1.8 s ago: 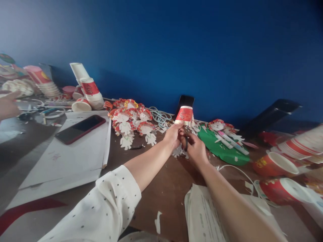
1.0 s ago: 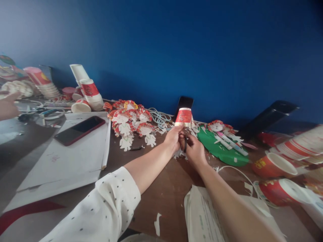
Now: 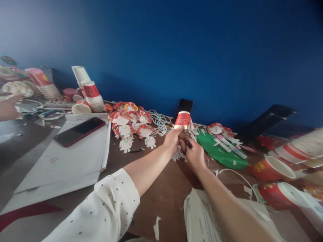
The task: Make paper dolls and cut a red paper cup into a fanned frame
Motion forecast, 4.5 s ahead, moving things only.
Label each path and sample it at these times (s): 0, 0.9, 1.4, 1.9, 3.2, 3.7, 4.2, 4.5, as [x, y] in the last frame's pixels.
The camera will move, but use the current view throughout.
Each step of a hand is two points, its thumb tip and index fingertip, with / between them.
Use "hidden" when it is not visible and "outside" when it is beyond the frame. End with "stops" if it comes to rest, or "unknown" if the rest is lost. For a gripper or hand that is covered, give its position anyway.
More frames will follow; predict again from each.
red and white paper cup: [183, 121] [189, 124] [190, 124] [188, 122] [184, 119] stops
black-handled scissors: [185, 141] [191, 139] [193, 139] [193, 138] hidden hidden [187, 141] [187, 141]
left hand: [183, 126]/[183, 131] [186, 130]/[186, 133] [188, 130]/[188, 133] [184, 124]/[180, 130] stops
right hand: [182, 141]/[180, 139] [185, 137]/[185, 139] [187, 136]/[186, 140] [187, 135]/[186, 138] unknown

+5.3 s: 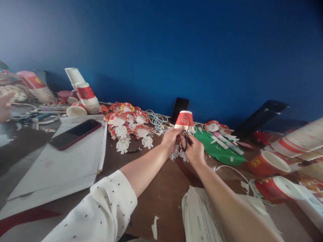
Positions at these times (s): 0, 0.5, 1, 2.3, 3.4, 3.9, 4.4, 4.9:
red and white paper cup: [185, 120] [183, 121] [184, 124] [182, 124] [178, 121] [181, 122] [175, 118] [170, 114]
black-handled scissors: [186, 139] [184, 140] [186, 140] [187, 138] [185, 136] [186, 137] [179, 142] [177, 144]
left hand: [184, 126]/[181, 131] [179, 122]/[177, 127] [182, 125]/[180, 129] [180, 123]/[178, 127] [175, 119]/[174, 122] [178, 123]/[175, 125] [172, 119]/[169, 122] [167, 116]/[164, 119]
right hand: [180, 138]/[181, 142] [179, 138]/[179, 142] [180, 137]/[180, 140] [181, 135]/[180, 142] [179, 136]/[179, 141] [179, 136]/[180, 140] [172, 143]/[172, 143] [172, 146]/[171, 145]

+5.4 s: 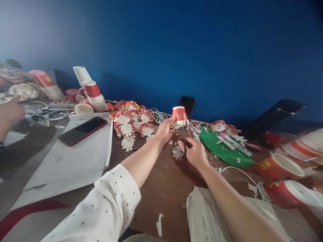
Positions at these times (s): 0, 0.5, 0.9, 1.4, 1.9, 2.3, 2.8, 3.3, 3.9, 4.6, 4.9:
red and white paper cup: [180, 116] [181, 117] [181, 117] [186, 120] [187, 121] [187, 120] [189, 125] [189, 125] [188, 125] [185, 124] [183, 123]
black-handled scissors: [185, 141] [186, 141] [186, 140] [189, 138] [189, 138] [189, 138] [190, 138] [190, 138] [190, 138] stops
left hand: [178, 116]/[174, 120] [180, 117]/[175, 121] [180, 116]/[175, 121] [184, 120]/[180, 124] [185, 121]/[181, 125] [184, 121]/[181, 125] [186, 122]/[185, 125] [186, 123]/[185, 126] [186, 122]/[185, 125] [184, 122]/[183, 125] [183, 121]/[182, 123]
right hand: [178, 142]/[178, 140] [179, 141]/[179, 142] [179, 140]/[180, 145] [182, 137]/[182, 140] [183, 138]/[182, 142] [183, 138]/[182, 142] [183, 138]/[183, 143] [183, 138]/[184, 145] [183, 138]/[183, 143] [184, 134]/[183, 140] [184, 135]/[182, 140]

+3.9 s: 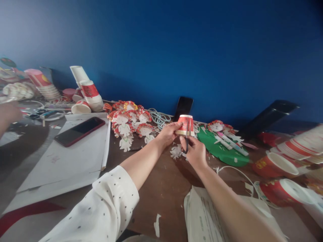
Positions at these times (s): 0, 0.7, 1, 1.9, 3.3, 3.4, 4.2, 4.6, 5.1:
red and white paper cup: [185, 125] [182, 124] [181, 123] [177, 118] [180, 119] [181, 120] [184, 122] [186, 124] [185, 125]
left hand: [183, 122]/[183, 125] [182, 122]/[181, 125] [180, 121]/[179, 123] [176, 116]/[172, 119] [179, 118]/[176, 122] [180, 119]/[177, 122] [183, 121]/[180, 125] [184, 123]/[182, 127] unknown
right hand: [180, 138]/[181, 143] [182, 135]/[181, 140] [181, 135]/[180, 140] [174, 142]/[175, 142] [177, 141]/[177, 145] [177, 140]/[177, 142] [179, 139]/[180, 145] stops

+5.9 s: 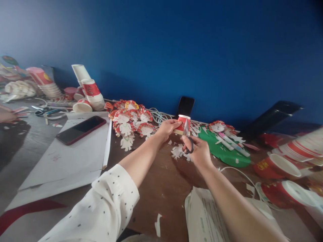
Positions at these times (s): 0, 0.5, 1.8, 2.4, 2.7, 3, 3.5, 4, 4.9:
black-handled scissors: [188, 136] [187, 136] [183, 141] [183, 141] [185, 139] [185, 139] [187, 138] stops
left hand: [184, 121]/[181, 124] [181, 121]/[180, 121] [178, 117]/[177, 120] [179, 117]/[176, 120] [183, 119]/[180, 124] [184, 119]/[181, 124] [186, 122]/[184, 126] stops
right hand: [183, 135]/[182, 141] [181, 136]/[182, 143] [176, 142]/[177, 143] [177, 141]/[179, 147] [179, 141]/[179, 143] [179, 140]/[180, 145] [181, 139]/[180, 141] [182, 138]/[182, 144] [183, 136]/[184, 144]

